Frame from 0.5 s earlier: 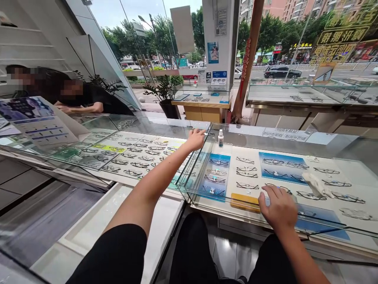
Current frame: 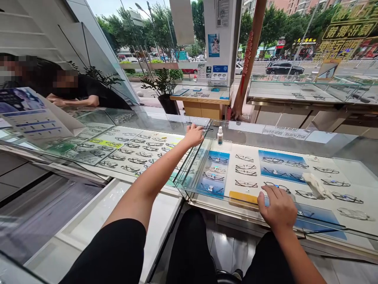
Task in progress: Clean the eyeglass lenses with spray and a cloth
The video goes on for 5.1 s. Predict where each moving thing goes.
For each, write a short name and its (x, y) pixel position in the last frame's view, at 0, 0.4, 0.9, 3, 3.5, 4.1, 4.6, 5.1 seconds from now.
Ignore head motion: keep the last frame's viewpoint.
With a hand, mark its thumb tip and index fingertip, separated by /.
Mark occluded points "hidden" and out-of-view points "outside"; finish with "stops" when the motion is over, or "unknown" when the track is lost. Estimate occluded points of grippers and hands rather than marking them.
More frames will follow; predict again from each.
thin-rimmed eyeglasses: (201, 129) (179, 144) (141, 233) hidden hidden hidden hidden hidden
small yellow label: hidden hidden hidden (168, 139) (168, 139) (171, 148) (137, 178) (142, 201)
left hand: (203, 135)/(205, 134) (174, 149)/(180, 147) (140, 226)/(143, 233) (178, 143)/(180, 146) (177, 142)/(179, 147) (173, 147)/(172, 146) (158, 184)/(156, 180) (147, 203)/(143, 203)

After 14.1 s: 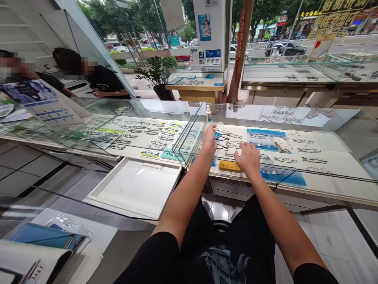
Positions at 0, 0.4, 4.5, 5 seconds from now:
left hand: (216, 125)/(216, 127) (219, 147)/(218, 148) unknown

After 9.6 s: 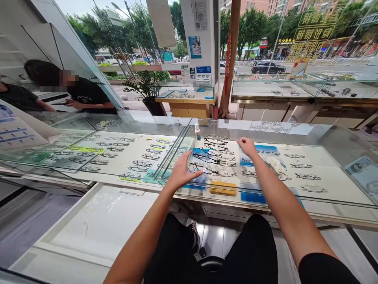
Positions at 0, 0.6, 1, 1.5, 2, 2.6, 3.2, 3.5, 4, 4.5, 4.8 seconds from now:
left hand: (202, 171)/(192, 151) (209, 170)/(198, 151) (208, 163)/(197, 150) (191, 145)/(190, 140) stops
right hand: (236, 139)/(242, 145) (237, 140)/(241, 145) (238, 139)/(241, 144) (221, 152)/(223, 152) (209, 166)/(214, 162) (210, 164)/(213, 159) (214, 161)/(217, 157) (218, 139)/(218, 140) (217, 139)/(217, 140) (218, 133)/(219, 134) (219, 132)/(220, 134)

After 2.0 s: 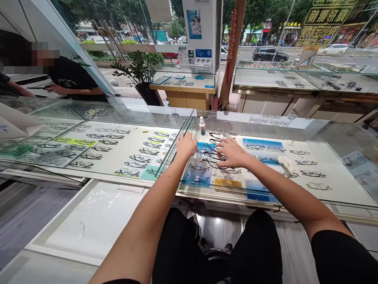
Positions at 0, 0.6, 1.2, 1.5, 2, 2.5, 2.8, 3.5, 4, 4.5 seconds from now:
right hand: (217, 164)/(222, 161) (218, 162)/(221, 156) (221, 159)/(224, 154) (225, 135)/(225, 135) (223, 133)/(223, 135) (224, 127)/(224, 128) (224, 127)/(225, 128) (221, 145)/(224, 144) (222, 142)/(225, 143) (224, 136)/(224, 139)

